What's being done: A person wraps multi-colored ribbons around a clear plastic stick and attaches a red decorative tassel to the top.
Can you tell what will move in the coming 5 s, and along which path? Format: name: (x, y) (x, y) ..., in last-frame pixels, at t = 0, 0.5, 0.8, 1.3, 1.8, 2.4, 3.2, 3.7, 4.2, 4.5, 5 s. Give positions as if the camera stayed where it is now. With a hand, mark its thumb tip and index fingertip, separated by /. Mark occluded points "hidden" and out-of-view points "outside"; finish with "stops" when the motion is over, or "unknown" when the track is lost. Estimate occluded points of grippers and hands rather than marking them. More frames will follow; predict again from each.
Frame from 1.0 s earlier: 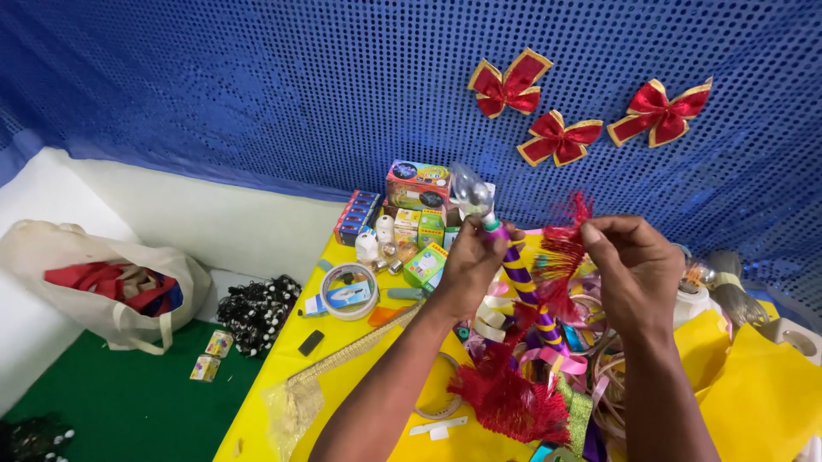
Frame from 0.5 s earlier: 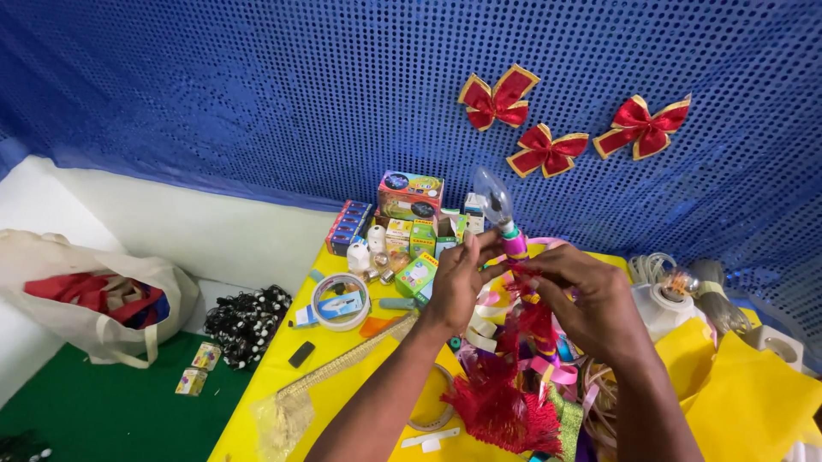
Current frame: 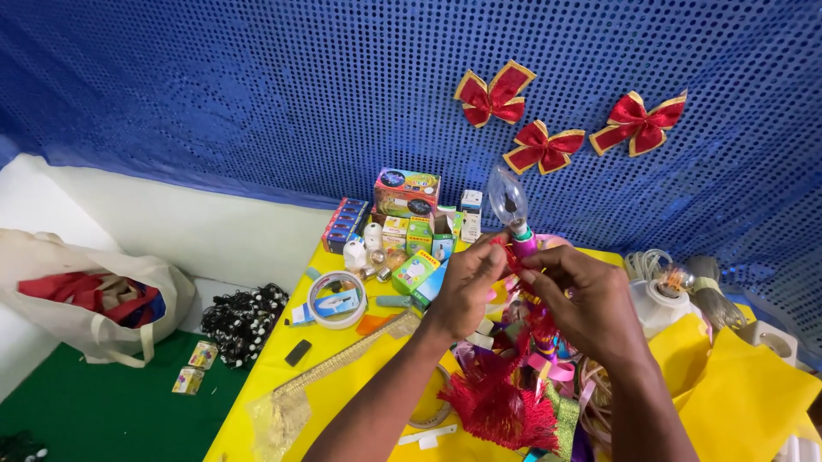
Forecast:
purple and yellow ribbon-wrapped stick with clear bulb: (529, 269) (524, 271) (521, 269) (520, 268) (515, 268) (515, 269) (474, 293) (470, 300) (482, 315) stops
left hand: (492, 255)/(516, 249) (506, 256)/(517, 241) (506, 255)/(511, 237) (504, 264)/(505, 242) (489, 241)/(505, 242) (509, 254)/(503, 224) (436, 256)/(431, 271) (443, 259)/(426, 275) (512, 279)/(506, 259) (511, 268)/(507, 270) (500, 258)/(506, 255)
right hand: (529, 278)/(523, 264) (527, 278)/(514, 246) (536, 275)/(519, 248) (529, 287)/(527, 265) (525, 268)/(521, 270) (522, 281)/(520, 272) (519, 280)/(520, 274) (516, 282)/(514, 273) (524, 270)/(528, 273) (525, 273)/(529, 273) (532, 272)/(523, 277)

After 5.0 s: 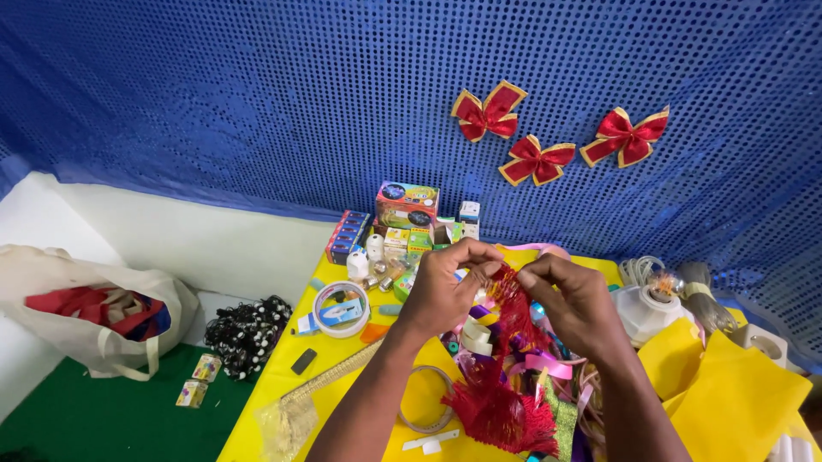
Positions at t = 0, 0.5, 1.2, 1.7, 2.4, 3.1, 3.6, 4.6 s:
purple and yellow ribbon-wrapped stick with clear bulb: (485, 318) (485, 318) (457, 299) (469, 292) (490, 276) (514, 270) (545, 270) (544, 278)
left hand: (496, 265)/(502, 262) (445, 254)/(444, 250) (431, 280)/(427, 275) (450, 269)/(442, 254) (492, 266)/(485, 218) (481, 250)/(482, 232) (496, 260)/(512, 245) (513, 267)/(536, 253)
right hand: (528, 278)/(520, 283) (515, 279)/(508, 279) (488, 298)/(482, 298) (493, 299)/(489, 300) (499, 296)/(494, 297) (506, 297)/(502, 295) (536, 292)/(527, 289) (529, 284)/(518, 276)

